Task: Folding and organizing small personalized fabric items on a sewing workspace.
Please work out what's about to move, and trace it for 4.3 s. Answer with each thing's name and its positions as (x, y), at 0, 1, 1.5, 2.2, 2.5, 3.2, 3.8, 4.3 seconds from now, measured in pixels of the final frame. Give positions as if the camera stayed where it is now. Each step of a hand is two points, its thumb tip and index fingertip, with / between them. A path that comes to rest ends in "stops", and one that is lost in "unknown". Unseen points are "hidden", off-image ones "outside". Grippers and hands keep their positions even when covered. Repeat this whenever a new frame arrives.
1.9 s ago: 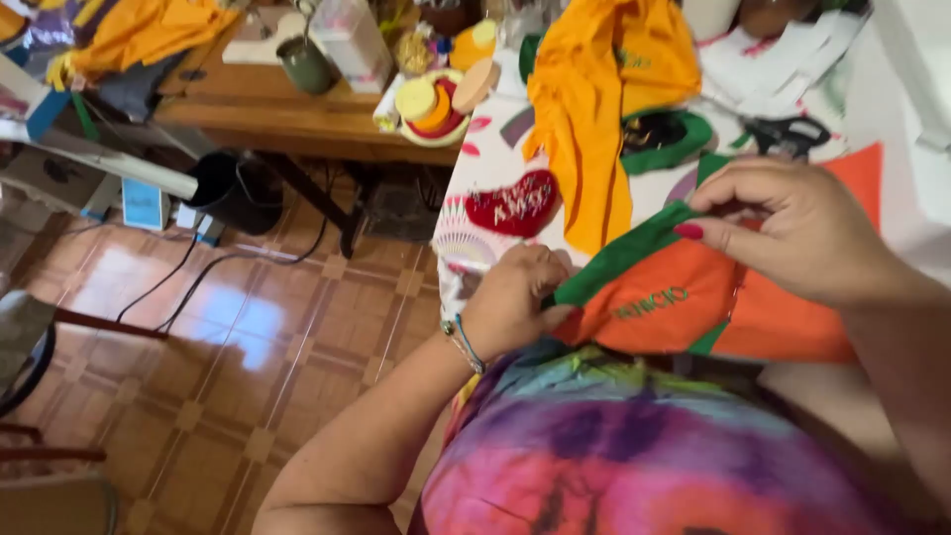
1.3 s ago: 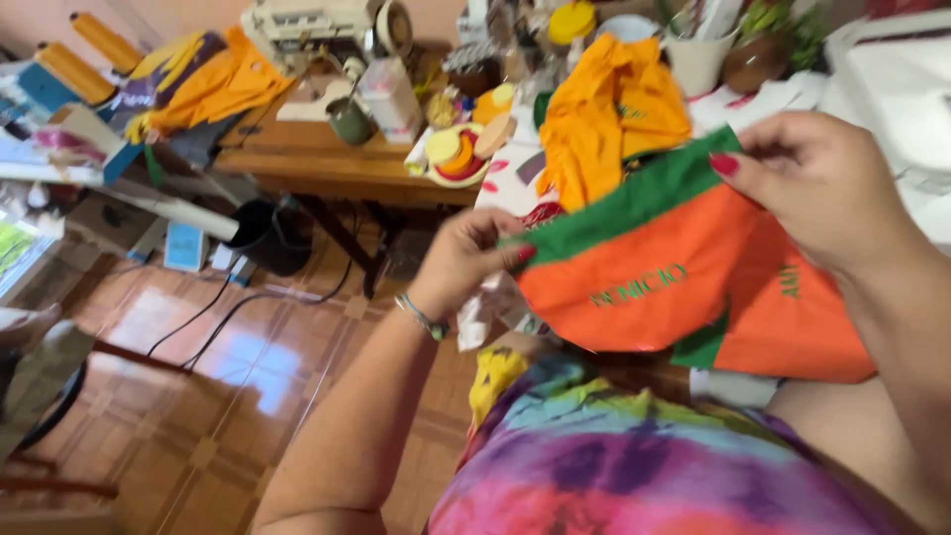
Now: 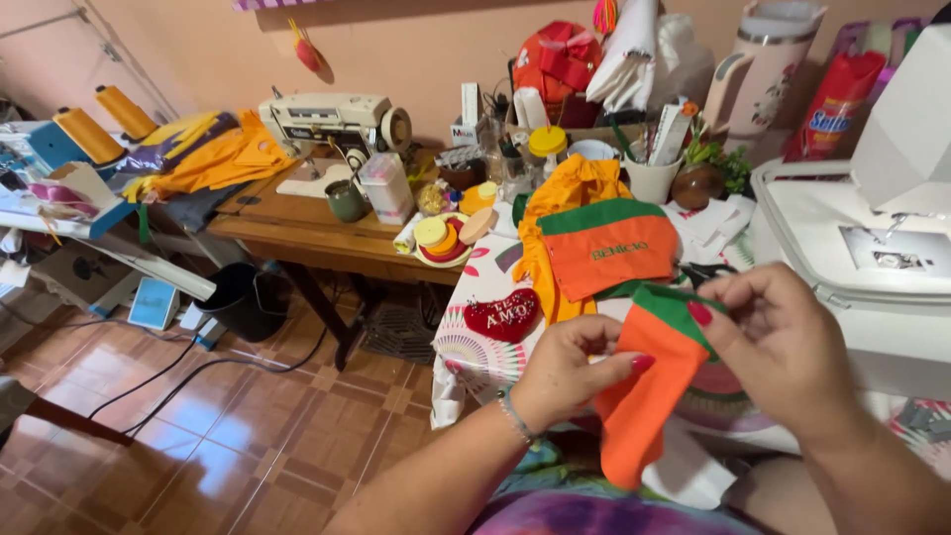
orange fabric piece with green band: (651, 379) (640, 459) (658, 473) (657, 468) (658, 470) (656, 473) (658, 469) (596, 450)
left hand: (645, 361)/(641, 352) (629, 432)/(622, 368) (647, 446)/(648, 447) (649, 450)/(644, 450) (649, 448)/(637, 416) (638, 439)/(640, 413) (632, 440)/(636, 429) (563, 411)/(568, 402)
right hand: (706, 318)/(728, 308) (674, 413)/(681, 392) (663, 435)/(651, 425) (828, 387)/(816, 377) (704, 446)/(705, 431) (678, 438)/(663, 418) (664, 436)/(660, 413) (588, 404)/(587, 404)

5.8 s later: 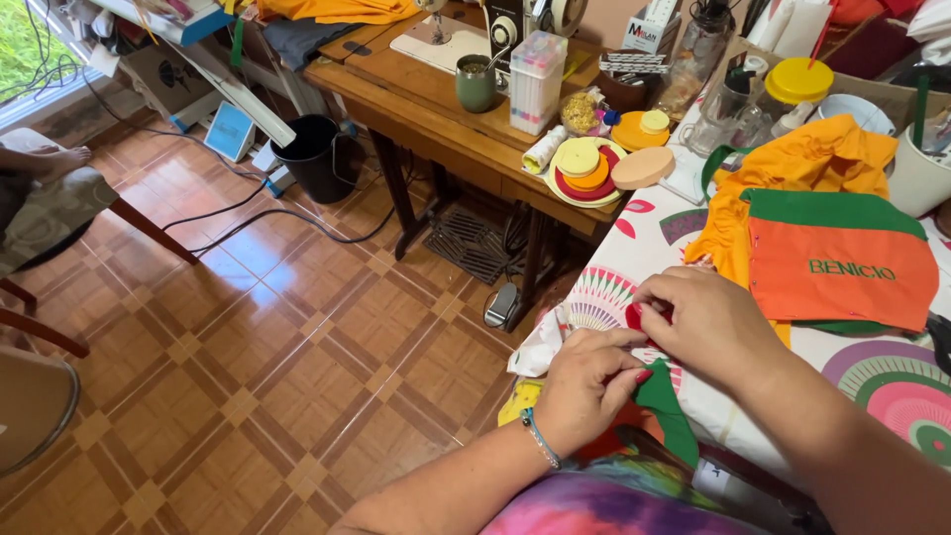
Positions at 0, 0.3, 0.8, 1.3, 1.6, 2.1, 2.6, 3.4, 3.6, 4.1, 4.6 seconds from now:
orange fabric piece with green band: (646, 413) (647, 416) (687, 437) (711, 450) (712, 453) (728, 455) (745, 460) (751, 462) (741, 460) (740, 458) (716, 457)
left hand: (644, 370)/(641, 371) (645, 368)/(642, 369) (678, 384)/(679, 394) (703, 400)/(709, 403) (713, 402)/(712, 411) (732, 415)/(739, 413) (741, 421)/(752, 415) (752, 435)/(758, 421) (743, 418)/(747, 417) (704, 421)/(704, 377) (681, 412)/(680, 402)
right hand: (644, 309)/(643, 308) (643, 305)/(637, 303) (733, 380)/(728, 380) (744, 398)/(748, 393) (739, 411)/(741, 403) (763, 413)/(763, 406) (761, 403)/(767, 392) (769, 415)/(773, 386) (772, 413)/(763, 371) (811, 403)/(793, 392) (794, 412)/(782, 401)

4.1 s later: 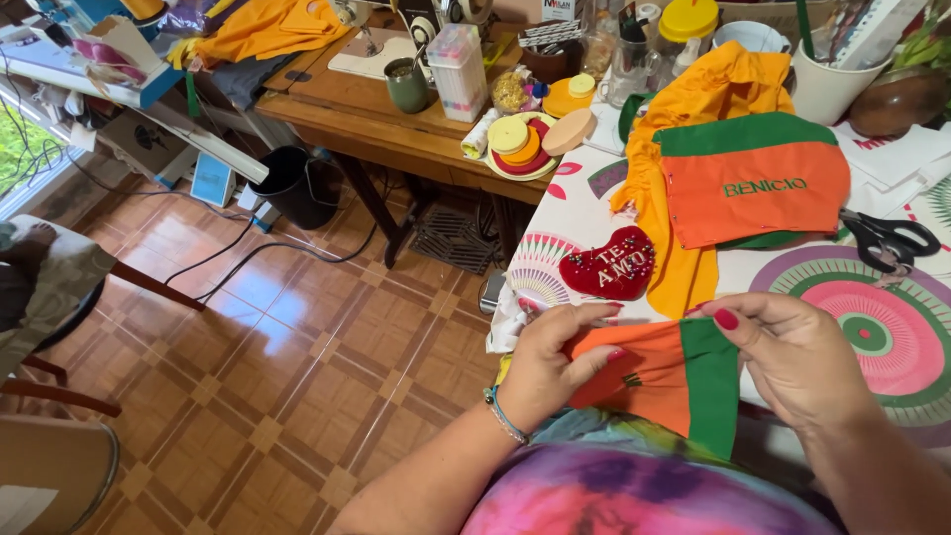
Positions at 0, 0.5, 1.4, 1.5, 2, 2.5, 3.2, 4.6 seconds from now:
orange fabric piece with green band: (661, 377) (646, 382) (618, 382) (616, 382) (611, 389) (625, 395) (627, 400) (652, 404)
sewing pin: hidden hidden hidden hidden (617, 339) (634, 352) hidden hidden
left hand: (617, 349)/(614, 310) (605, 346)/(604, 338) (598, 352)/(593, 352) (597, 352)/(593, 351) (605, 350)/(611, 348) (614, 353)/(617, 362) (618, 357)/(607, 371) (635, 373)/(658, 378)
right hand: (722, 316)/(708, 309) (710, 327)/(702, 320) (572, 261)/(563, 262) (570, 262)/(561, 261) (638, 343)/(635, 330) (662, 364)/(654, 351) (654, 373)/(648, 366) (686, 383)/(675, 387)

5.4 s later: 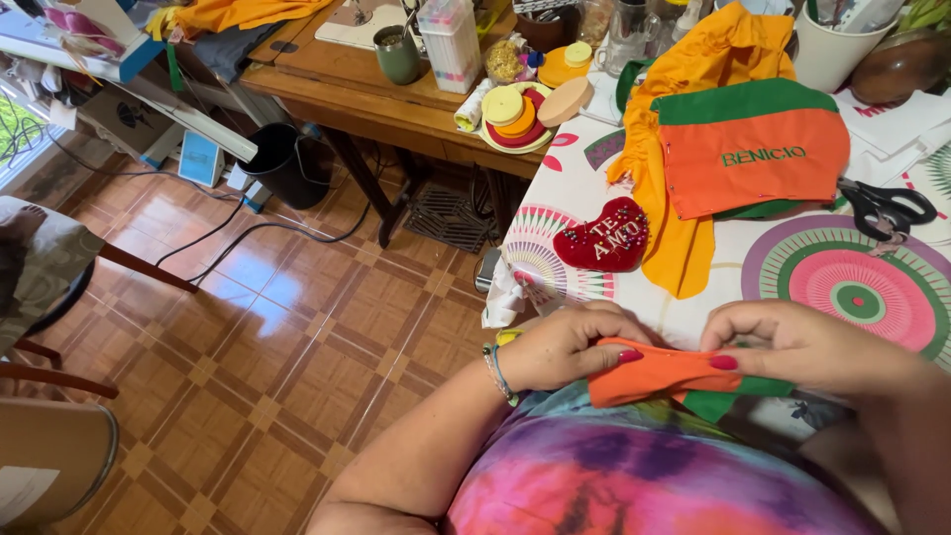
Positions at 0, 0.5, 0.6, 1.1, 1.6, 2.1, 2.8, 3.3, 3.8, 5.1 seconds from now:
orange fabric piece with green band: (666, 376) (655, 365) (653, 367) (651, 374) (652, 379) (647, 380) (649, 380) (661, 383) (662, 384) (581, 338)
left hand: (631, 352)/(652, 348) (635, 331)/(647, 324) (639, 338)/(648, 326) (640, 340)/(644, 328) (637, 337)/(647, 340) (644, 336)/(650, 341) (645, 341)/(647, 344) (649, 353)/(648, 351) (650, 344)/(657, 338) (552, 290)/(555, 289)
right hand: (718, 359)/(706, 365) (678, 344)/(671, 333) (674, 347)/(665, 331) (677, 342)/(668, 334) (670, 355)/(669, 345) (670, 359)/(667, 349) (671, 363)/(671, 349) (667, 367)/(658, 340) (672, 362)/(676, 354) (570, 232)/(565, 231)

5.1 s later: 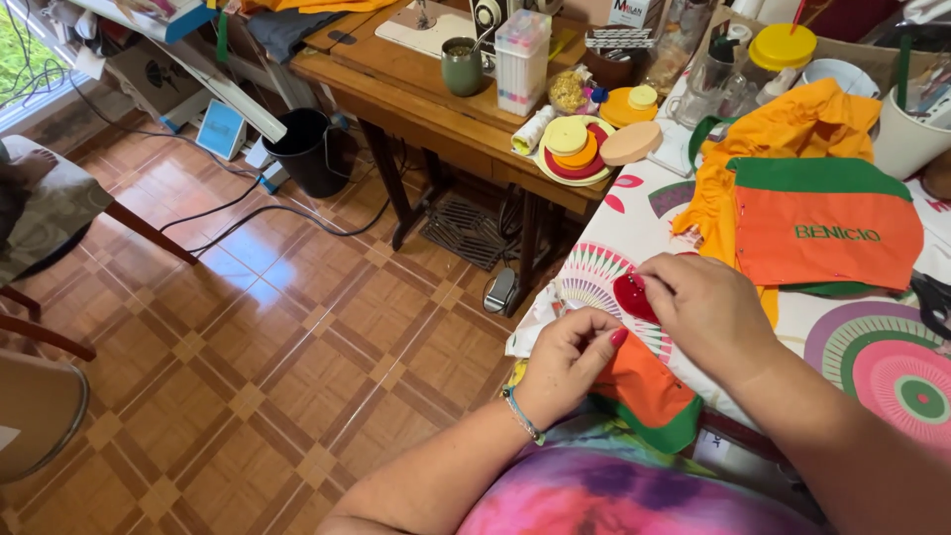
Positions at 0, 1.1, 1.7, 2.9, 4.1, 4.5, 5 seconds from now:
orange fabric piece with green band: (646, 391) (706, 422) (701, 420) (698, 418) (688, 403) (630, 387) (630, 388)
left hand: (621, 336)/(623, 335) (694, 372)/(698, 375) (698, 364)/(705, 362) (703, 366)/(706, 368) (672, 357)/(680, 355) (609, 337)/(616, 341) (622, 345)/(624, 345)
right hand: (647, 279)/(640, 276) (731, 389)/(740, 381) (726, 373)/(732, 373) (713, 373)/(718, 376) (703, 371)/(698, 366) (664, 294)/(664, 290) (651, 260)/(647, 257)

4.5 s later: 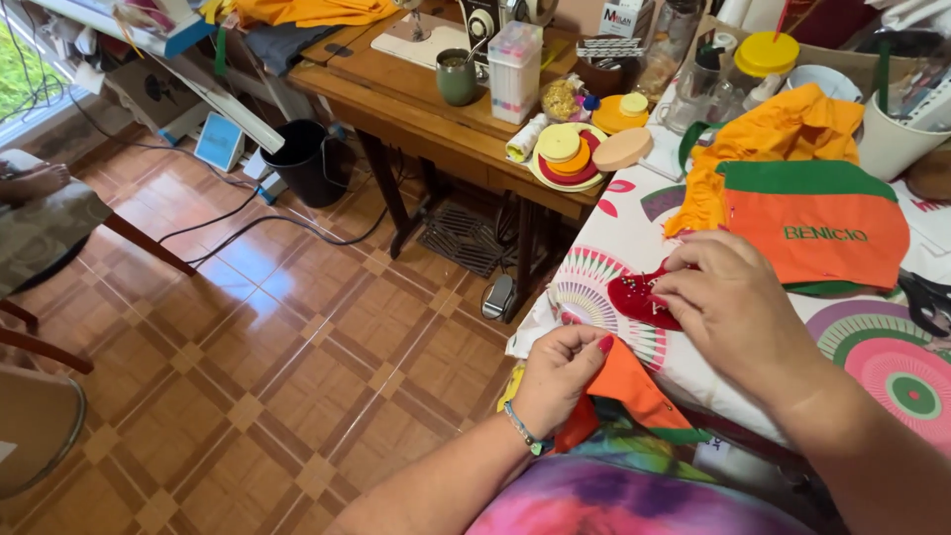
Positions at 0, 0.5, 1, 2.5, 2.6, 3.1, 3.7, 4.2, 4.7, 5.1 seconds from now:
orange fabric piece with green band: (627, 389) (628, 390) (635, 380) (682, 398) (683, 399) (685, 400) (698, 410) (733, 411) (736, 423) (740, 427)
left hand: (605, 340)/(613, 343) (618, 348)/(621, 348) (626, 345)/(631, 340) (674, 363)/(684, 358) (673, 361)/(680, 356) (682, 351)/(695, 356) (708, 362)/(710, 358) (715, 372)/(712, 367) (716, 378)/(729, 371) (730, 383)/(738, 381)
right hand: (659, 296)/(658, 292) (645, 263)/(642, 260) (632, 253)/(627, 248) (710, 378)/(714, 359) (705, 380)/(711, 368) (705, 377)/(711, 372) (715, 368)/(711, 352) (748, 364)/(746, 350) (739, 374)/(742, 340) (745, 378)/(740, 358)

